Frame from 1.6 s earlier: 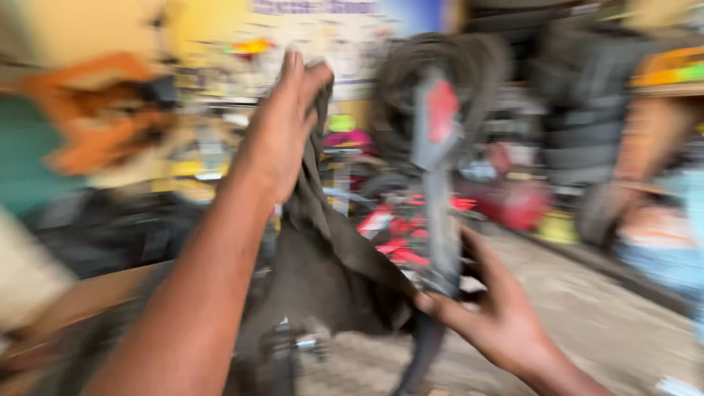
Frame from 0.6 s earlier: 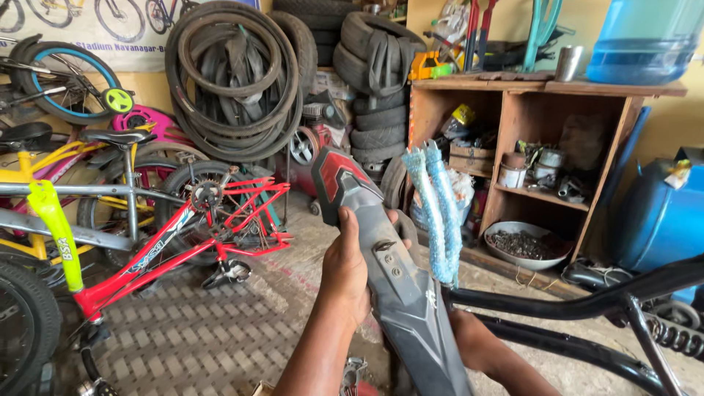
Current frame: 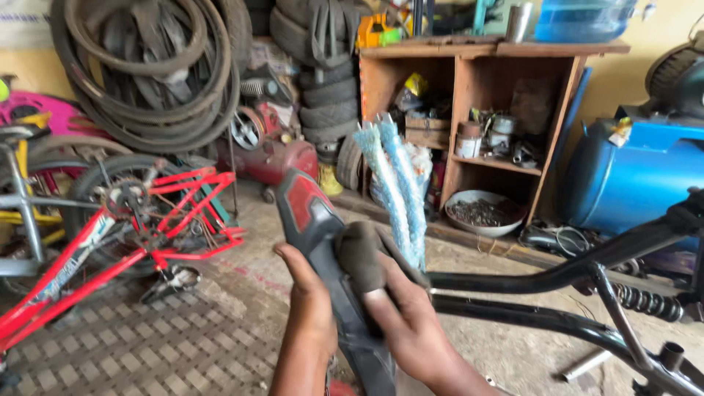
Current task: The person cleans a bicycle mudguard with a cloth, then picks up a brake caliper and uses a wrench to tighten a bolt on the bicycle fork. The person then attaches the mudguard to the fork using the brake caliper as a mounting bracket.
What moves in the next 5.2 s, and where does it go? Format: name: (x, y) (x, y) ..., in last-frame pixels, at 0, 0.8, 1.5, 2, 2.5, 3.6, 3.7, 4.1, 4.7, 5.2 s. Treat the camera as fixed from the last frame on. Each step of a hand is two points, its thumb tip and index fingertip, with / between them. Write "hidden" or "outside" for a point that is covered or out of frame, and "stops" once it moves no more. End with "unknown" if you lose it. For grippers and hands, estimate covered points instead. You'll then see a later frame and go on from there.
black plastic mudguard with red tip: (350, 308) (369, 303) (366, 299) (359, 297) (364, 307) (366, 308) (356, 307) (371, 311) (372, 308) (308, 269)
dark olive cleaning cloth: (368, 259) (389, 275) (428, 273) (401, 282) (403, 278) (379, 270) (376, 280) (406, 295) (398, 282) (349, 283)
left hand: (284, 251)/(337, 236) (299, 242)/(349, 232) (327, 228)/(364, 232) (282, 227)/(343, 228) (297, 230)/(362, 239) (288, 234)/(350, 231) (275, 236)/(338, 226) (314, 237)/(369, 239) (283, 240)/(348, 230) (228, 259)/(283, 232)
right hand: (375, 299)/(371, 261) (397, 281)/(387, 266) (449, 252)/(438, 238) (409, 272)/(398, 258) (404, 280)/(392, 259) (387, 290)/(380, 276) (384, 304)/(375, 284) (398, 260)/(391, 246) (392, 301)/(380, 281) (359, 339)/(339, 296)

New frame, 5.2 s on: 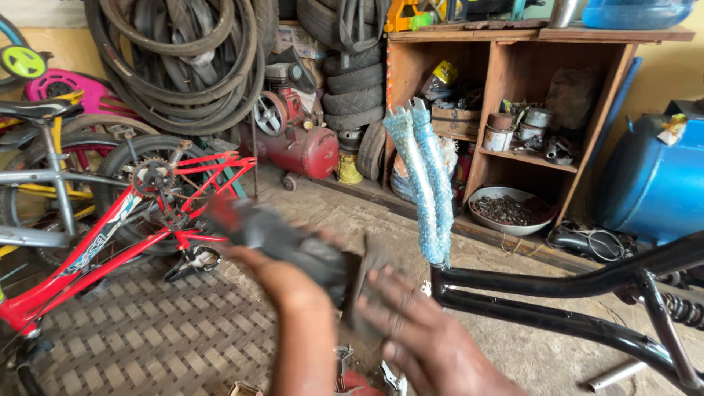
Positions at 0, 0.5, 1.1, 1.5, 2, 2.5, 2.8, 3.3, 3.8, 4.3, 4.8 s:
black plastic mudguard with red tip: (321, 267) (325, 267) (330, 271) (325, 274) (289, 247) (270, 245) (292, 241) (368, 270) (353, 278) (310, 140) (297, 182)
dark olive cleaning cloth: (368, 286) (380, 301) (385, 305) (404, 312) (394, 323) (399, 325) (438, 314) (444, 315) (447, 298) (336, 178) (334, 228)
left hand: (236, 254)/(295, 226) (213, 250)/(284, 212) (222, 257)/(301, 210) (200, 250)/(270, 208) (228, 239)/(280, 214) (213, 245)/(259, 217) (293, 230)/(287, 224) (274, 234)/(330, 209) (303, 239)/(343, 221) (335, 238)/(355, 214) (298, 236)/(341, 226)
right hand: (379, 348)/(358, 300) (385, 356)/(374, 289) (371, 352)/(372, 273) (389, 358)/(388, 265) (382, 371)/(375, 302) (398, 373)/(387, 305) (434, 318)/(436, 270) (427, 339)/(415, 310) (439, 279)/(446, 253) (322, 253)/(324, 183) (323, 305)/(319, 248)

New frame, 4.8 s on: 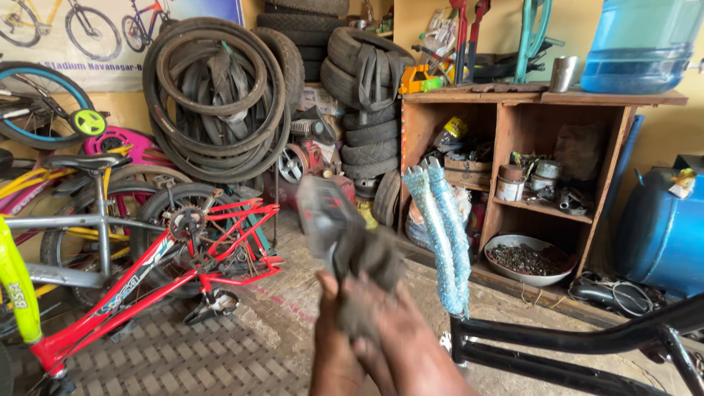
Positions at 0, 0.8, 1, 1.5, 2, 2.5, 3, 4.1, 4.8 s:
black plastic mudguard with red tip: (328, 225) (333, 245) (336, 223) (336, 269) (353, 274) (329, 263) (330, 256) (343, 227) (344, 218)
dark olive cleaning cloth: (365, 270) (368, 275) (354, 261) (371, 297) (406, 271) (371, 294) (375, 316) (380, 264) (388, 250)
left hand: (329, 276)/(367, 267) (314, 283)/(357, 270) (325, 285)/(352, 256) (307, 275)/(331, 251) (336, 286)/(359, 256) (306, 278)/(358, 255) (300, 267)/(362, 248) (327, 280)/(368, 256) (324, 270)/(363, 245)
right hand: (355, 343)/(352, 288) (342, 358)/(348, 285) (330, 319)/(339, 248) (389, 362)/(356, 295) (408, 261)/(400, 253) (362, 370)/(366, 311) (369, 353)/(345, 308) (352, 331)/(360, 270) (353, 316)/(354, 263)

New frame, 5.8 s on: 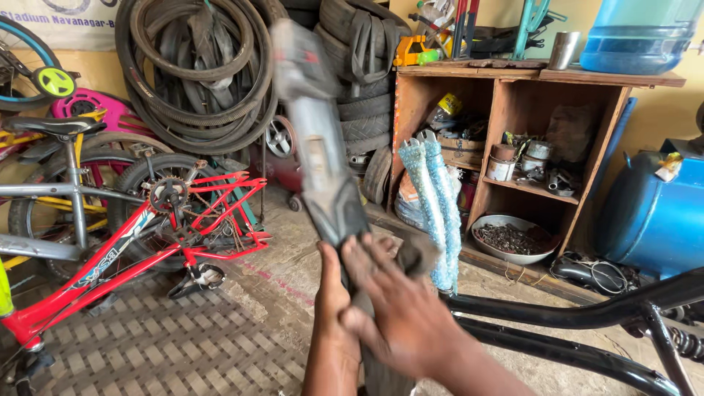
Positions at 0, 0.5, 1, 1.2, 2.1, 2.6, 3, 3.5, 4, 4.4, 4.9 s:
black plastic mudguard with red tip: (336, 209) (305, 212) (284, 208) (325, 205) (321, 207) (440, 265) (611, 272) (412, 246) (287, 284) (316, 278) (380, 296)
dark olive cleaning cloth: (401, 275) (421, 321) (401, 337) (399, 283) hidden hidden hidden hidden hidden hidden hidden
left hand: (316, 246)/(374, 237) (291, 240)/(333, 227) (278, 246)/(323, 229) (311, 243)/(353, 232) (345, 248)/(342, 220) (489, 277)/(471, 258) (510, 279)/(495, 260) (306, 261)/(329, 248) (190, 307)/(217, 292) (245, 394)/outside outside
right hand: (352, 316)/(356, 248) (403, 319)/(394, 282) (405, 349)/(378, 312) (396, 282)/(392, 231) outside/(499, 386) (549, 318)/(512, 275) outside (504, 214)/(474, 232) (347, 264)/(343, 270) (320, 267)/(346, 257) (356, 306)/(379, 290)

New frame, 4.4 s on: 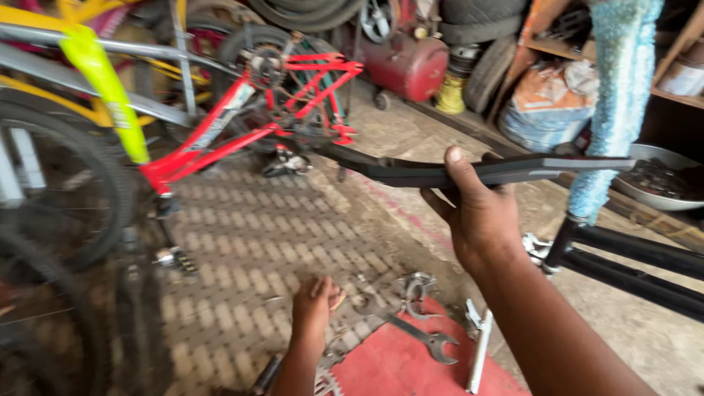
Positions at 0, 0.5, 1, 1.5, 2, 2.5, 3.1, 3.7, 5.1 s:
black plastic mudguard with red tip: (440, 173) (509, 212) (530, 226) (551, 232) (538, 183) (594, 144) (370, 305) hidden hidden
metal brake caliper: (416, 294) (416, 294) (406, 286) (421, 295) (423, 253) (365, 194) (239, 243) (56, 306) outside
left hand: (329, 279)/(334, 283) (405, 311)/(392, 303) (383, 297)/(376, 292) (414, 289)/(411, 278) (425, 262)/(417, 252) (358, 204)/(350, 195) (258, 223)/(259, 229) (134, 271)/(142, 275) outside
right hand: (455, 158)/(478, 153) (479, 214)/(500, 201) (505, 228)/(546, 204) (506, 233)/(548, 200) (502, 189)/(552, 158) (526, 181)/(569, 135) (378, 304)/(356, 287) (252, 299)/(259, 273) outside

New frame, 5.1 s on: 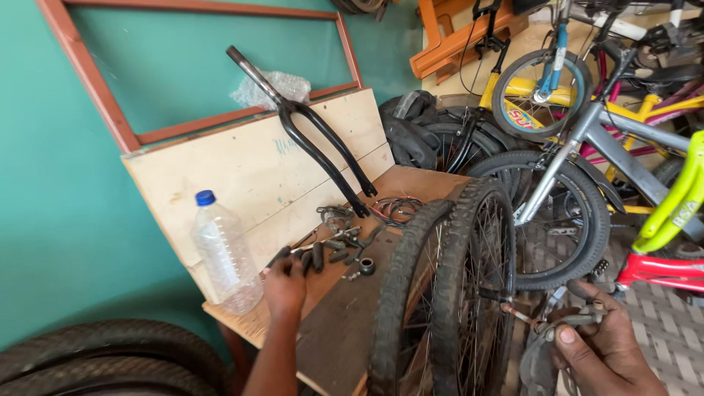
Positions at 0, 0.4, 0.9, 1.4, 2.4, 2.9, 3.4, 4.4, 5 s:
metal brake caliper: (556, 330) (482, 258) (471, 245) (448, 236) (522, 257) outside hidden hidden hidden
left hand: (298, 263)/(296, 262) (301, 246)/(306, 241) (295, 234)/(288, 233) (301, 240)/(298, 238) (366, 181)/(363, 169) outside unknown
right hand: (566, 331)/(580, 290) (493, 254)/(505, 218) (479, 240)/(489, 203) (451, 236)/(464, 199) (530, 252)/(544, 217) unknown

